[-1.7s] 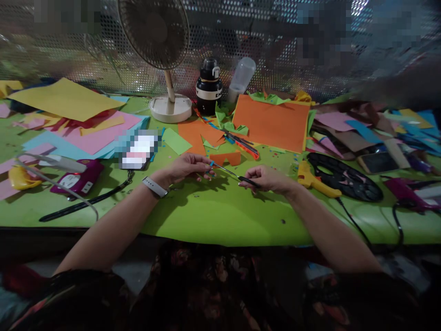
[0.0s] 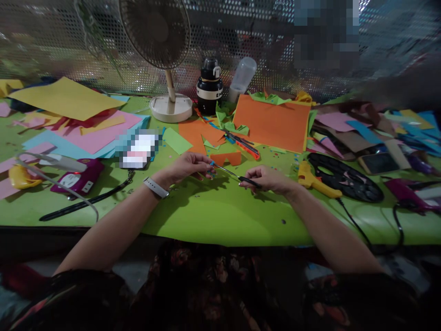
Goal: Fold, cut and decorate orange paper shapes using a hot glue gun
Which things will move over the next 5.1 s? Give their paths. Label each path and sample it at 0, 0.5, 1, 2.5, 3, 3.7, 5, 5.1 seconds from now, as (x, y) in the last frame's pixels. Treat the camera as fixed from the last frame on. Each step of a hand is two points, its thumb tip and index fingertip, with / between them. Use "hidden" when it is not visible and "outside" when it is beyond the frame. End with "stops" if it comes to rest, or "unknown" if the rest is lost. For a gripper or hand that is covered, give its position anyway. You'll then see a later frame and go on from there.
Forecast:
black-handled scissors: (240, 177) (240, 178) (239, 179) (263, 149) (264, 148) (271, 147) (276, 151) (276, 151)
left hand: (213, 168)/(214, 167) (214, 168)/(213, 167) (214, 170)/(213, 168) (204, 164)/(210, 159) (201, 167)/(204, 166) (212, 156)/(207, 158) (228, 148)/(222, 147) (218, 160)/(215, 150)
right hand: (239, 187)/(246, 188) (239, 187)/(246, 188) (238, 188)/(246, 188) (264, 157)/(269, 159) (264, 156)/(267, 157) (269, 152)/(276, 155) (293, 138)/(290, 141) (302, 138)/(299, 142)

